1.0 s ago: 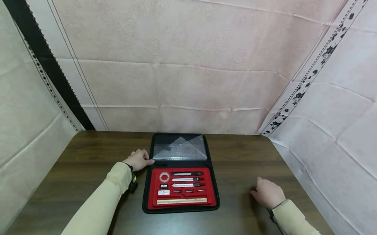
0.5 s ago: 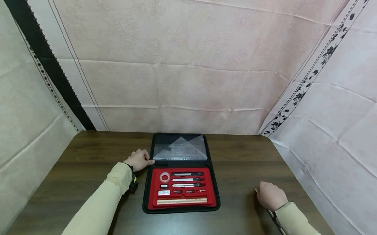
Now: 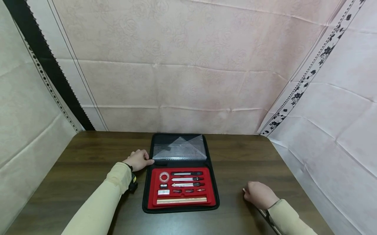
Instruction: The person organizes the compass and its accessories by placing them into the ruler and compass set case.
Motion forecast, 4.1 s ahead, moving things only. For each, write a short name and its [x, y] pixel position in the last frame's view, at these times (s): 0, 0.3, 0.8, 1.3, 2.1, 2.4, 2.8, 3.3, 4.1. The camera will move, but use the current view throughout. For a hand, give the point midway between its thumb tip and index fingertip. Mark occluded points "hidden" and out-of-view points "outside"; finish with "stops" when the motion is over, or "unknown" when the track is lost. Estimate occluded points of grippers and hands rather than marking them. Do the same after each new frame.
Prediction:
light wooden pencil: [261, 211] [252, 208] hidden hidden [189, 198] [190, 198] [178, 198] stops
right hand: [248, 194] [237, 190] [196, 190] [166, 202] [189, 201] [191, 200] [179, 202] [180, 202] [183, 203]

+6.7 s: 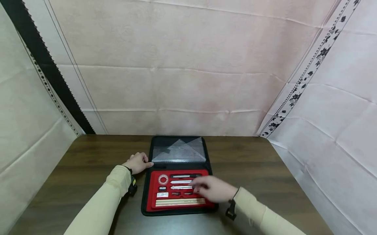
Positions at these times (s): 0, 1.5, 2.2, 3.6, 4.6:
right hand: [193, 187] [207, 160] [209, 158] [211, 162] [212, 162]

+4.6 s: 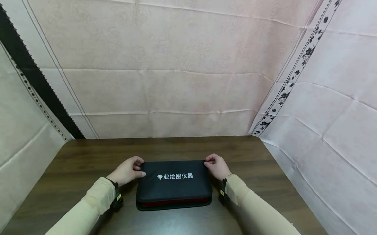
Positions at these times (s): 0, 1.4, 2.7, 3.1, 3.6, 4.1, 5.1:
black zippered drafting set case: [175, 183] [176, 177] [177, 176] [177, 176] [177, 178] [177, 177] [176, 181]
left hand: [144, 168] [152, 168] stops
right hand: [205, 163] [202, 155] [202, 152] [201, 153] [202, 157] [202, 157] [210, 166]

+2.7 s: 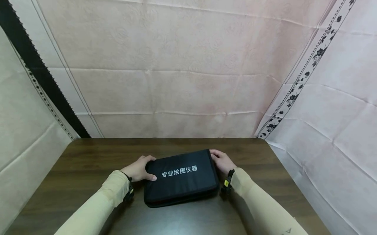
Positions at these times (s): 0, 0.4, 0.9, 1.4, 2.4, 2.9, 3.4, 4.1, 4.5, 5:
right hand: [206, 154] [205, 154] [206, 159] [206, 159] [214, 168] [211, 166] [212, 164] [212, 167] [215, 176] [217, 188]

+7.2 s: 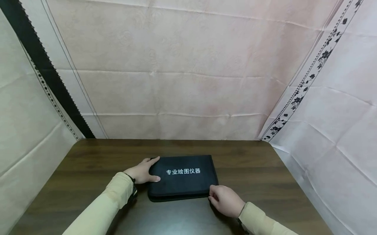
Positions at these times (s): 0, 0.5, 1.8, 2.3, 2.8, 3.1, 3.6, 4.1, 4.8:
left hand: [158, 168] [158, 168] [158, 168] [157, 168] [160, 182] [163, 190] [159, 187] [154, 186] [147, 195]
right hand: [209, 199] [195, 201] [162, 203] [205, 169] stops

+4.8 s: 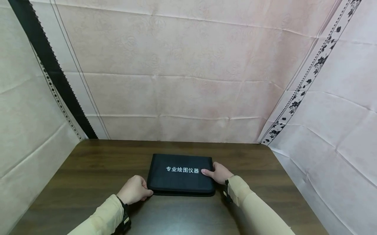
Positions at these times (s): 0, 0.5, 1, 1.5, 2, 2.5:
left hand: [147, 194] [145, 197] [140, 189] [144, 171] [147, 164] [147, 161]

